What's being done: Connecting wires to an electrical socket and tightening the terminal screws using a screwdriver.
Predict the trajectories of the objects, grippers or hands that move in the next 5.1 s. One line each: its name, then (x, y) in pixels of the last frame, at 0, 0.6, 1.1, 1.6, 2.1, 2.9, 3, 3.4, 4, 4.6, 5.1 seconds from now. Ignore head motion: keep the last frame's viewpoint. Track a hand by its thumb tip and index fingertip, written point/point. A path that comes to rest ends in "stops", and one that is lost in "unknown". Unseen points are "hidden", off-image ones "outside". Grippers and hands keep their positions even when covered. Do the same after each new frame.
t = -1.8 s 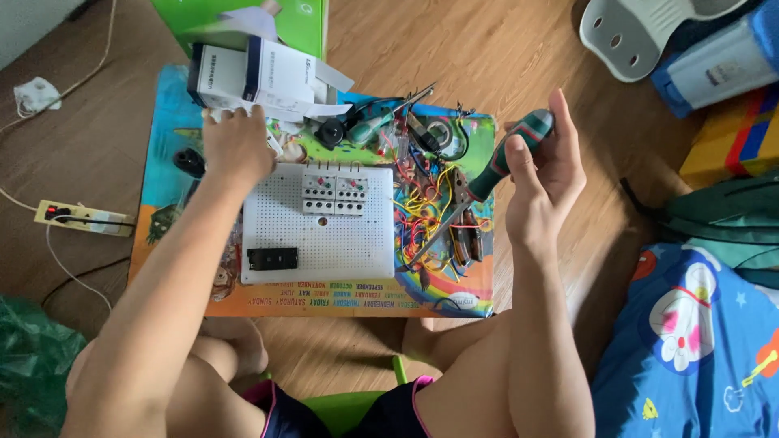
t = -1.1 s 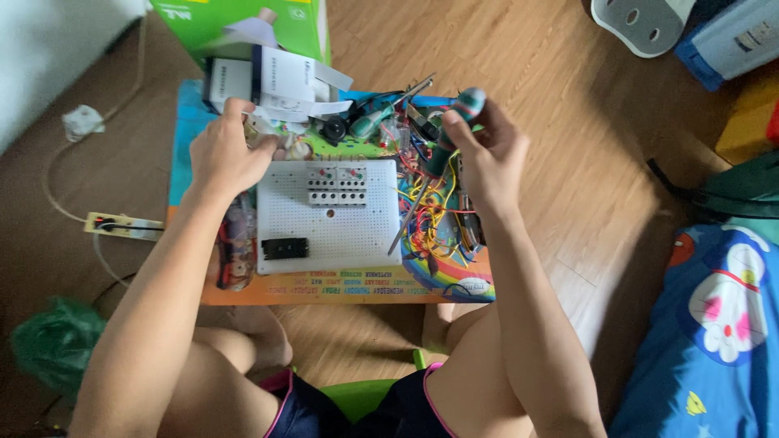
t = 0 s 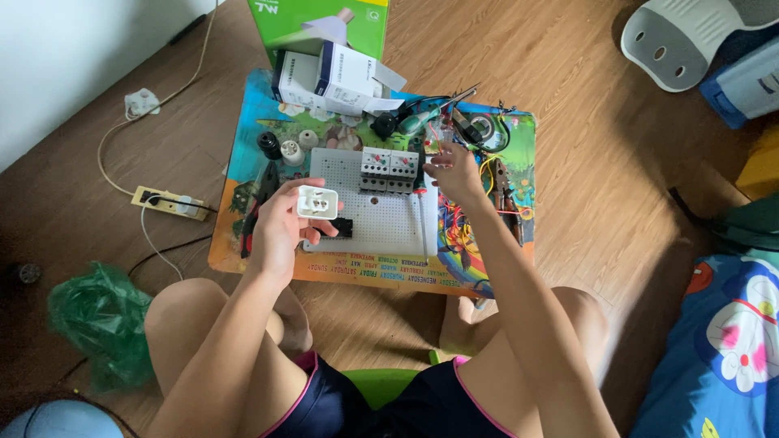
white electrical socket: (316, 203) (312, 206) (293, 204) (289, 205) (294, 205) (303, 209) (308, 210) (319, 214) (339, 218) stops
short red wire: hidden hidden hidden hidden hidden (564, 155) (562, 149) (533, 135) (403, 221) (386, 241) (376, 247)
left hand: (294, 196)/(321, 184) (287, 202)/(317, 183) (257, 187)/(304, 180) (231, 181)/(302, 181) (238, 178)/(307, 183) (250, 182)/(317, 187) (256, 182)/(324, 186) (283, 189)/(335, 191) (372, 236)/(355, 194) stops
right hand: (424, 165)/(443, 145) (496, 170)/(494, 155) (490, 207)/(487, 202) (474, 226)/(473, 211) (476, 224)/(475, 215) (563, 166)/(562, 159) (555, 159)/(558, 153) (534, 146)/(541, 139) (411, 232)/(407, 222) (393, 249)/(389, 235) (386, 276)/(387, 262)

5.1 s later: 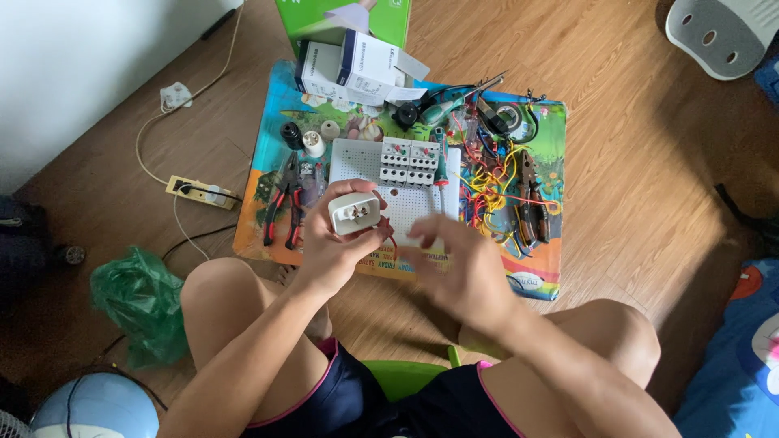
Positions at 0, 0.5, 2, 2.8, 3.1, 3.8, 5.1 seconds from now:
white electrical socket: (354, 214) (347, 208) (362, 221) (370, 214) (375, 206) (386, 235) (372, 222)
short red wire: (392, 241) (385, 236) (400, 248) (418, 225) (431, 217) (424, 232) (389, 192)
left hand: (384, 231)/(370, 190) (378, 223)/(362, 185) (393, 245)/(382, 200) (365, 230)/(378, 183) (353, 203)/(381, 183) (385, 233)/(407, 227) (371, 222)/(393, 212)

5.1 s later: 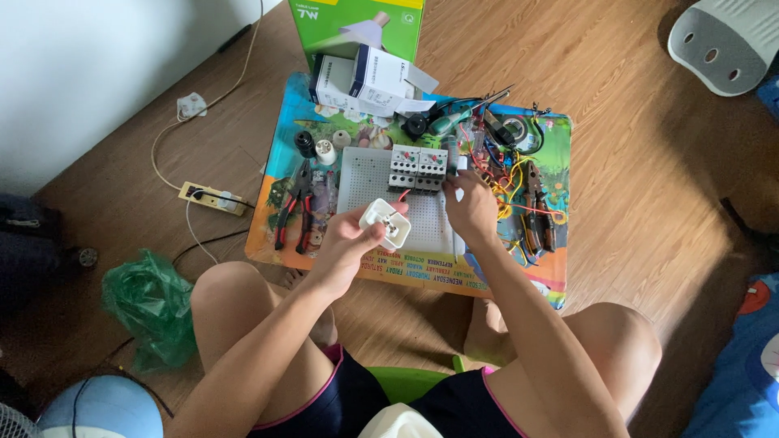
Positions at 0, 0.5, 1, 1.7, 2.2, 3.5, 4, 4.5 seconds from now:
large green and red screwdriver: (453, 175) (492, 163) (599, 207) (573, 207) (572, 205) (559, 206) (560, 214) (556, 207)
white electrical socket: (386, 225) (384, 233) (407, 246) (406, 239) (407, 238) (402, 254) stops
short red wire: (403, 196) (402, 208) (413, 207) (409, 204) (411, 205) (425, 233) stops
left hand: (385, 225)/(406, 217) (386, 248)/(401, 234) (425, 277)/(417, 224) (427, 267)/(414, 221) (429, 267)/(417, 223) (390, 278)/(407, 259) (405, 288)/(415, 247) (398, 280)/(411, 252)
right hand: (450, 188)/(448, 182) (492, 164)/(520, 143) (610, 205)/(666, 190) (581, 207)/(648, 183) (589, 206)/(664, 173) (666, 206)/(689, 142) (689, 205)/(706, 154) (692, 196)/(696, 154)

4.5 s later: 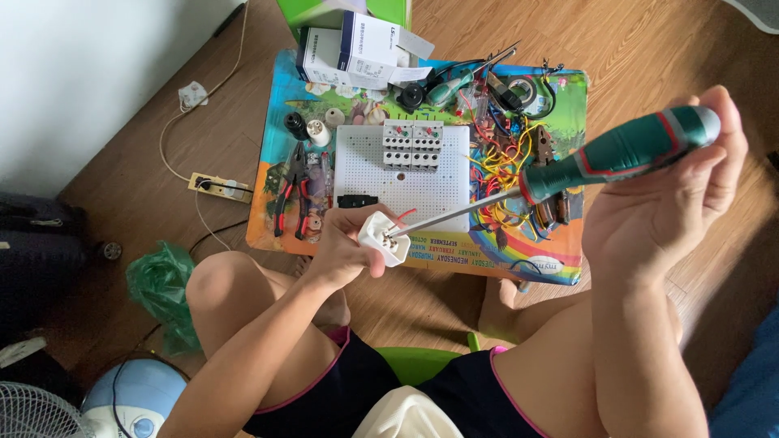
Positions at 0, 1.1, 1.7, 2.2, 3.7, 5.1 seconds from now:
short red wire: (405, 214) (404, 211) (399, 204) (396, 200) (391, 198) (400, 207)
left hand: (378, 268)/(397, 236) (390, 280)/(400, 230) (399, 274)/(399, 224) (408, 271)/(399, 222) (406, 265)/(397, 220) (398, 274)/(400, 227)
right hand: (711, 155)/(721, 103) (709, 166)/(747, 97) (709, 161)/(735, 100) (700, 152)/(712, 93) (685, 145)/(693, 90) (677, 163)/(721, 92)

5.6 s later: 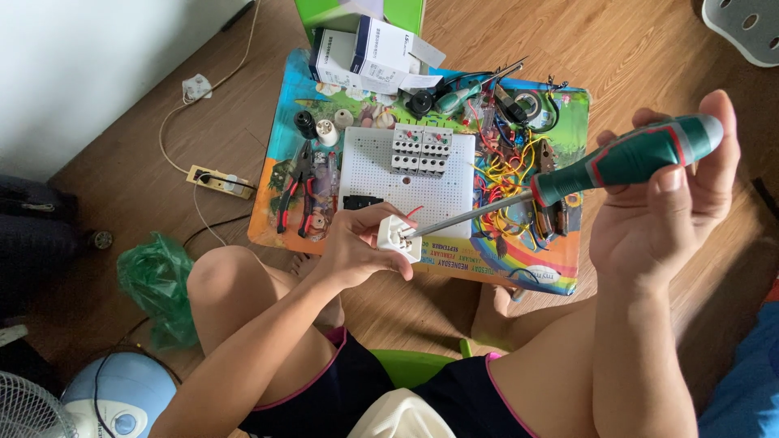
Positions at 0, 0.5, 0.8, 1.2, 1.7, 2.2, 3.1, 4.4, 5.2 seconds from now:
large green and red screwdriver: (562, 184) (565, 182) (579, 180) (571, 184) (570, 185) (569, 182) (561, 179) (565, 188) (563, 185)
right hand: (663, 173)/(720, 105) (671, 166)/(728, 104) (696, 163)/(747, 108) (681, 167)/(737, 108) (678, 163)/(732, 106) (673, 152)/(717, 102) (675, 166)/(697, 97) (702, 167)/(712, 117) (698, 163)/(713, 111)

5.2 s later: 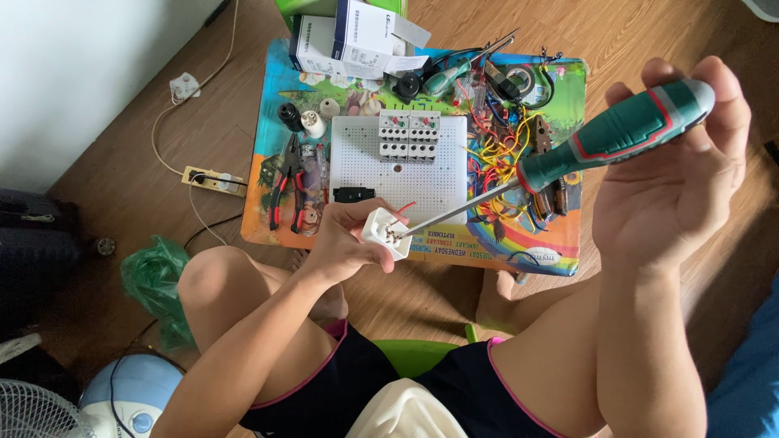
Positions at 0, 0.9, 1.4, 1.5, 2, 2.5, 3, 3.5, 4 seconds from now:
right hand: (694, 130)/(709, 72) (668, 140)/(714, 69) (695, 138)/(717, 72) (682, 138)/(719, 75) (701, 136)/(713, 73) (703, 133)/(711, 75) (679, 136)/(707, 75) (696, 132)/(724, 69) (691, 134)/(724, 78)

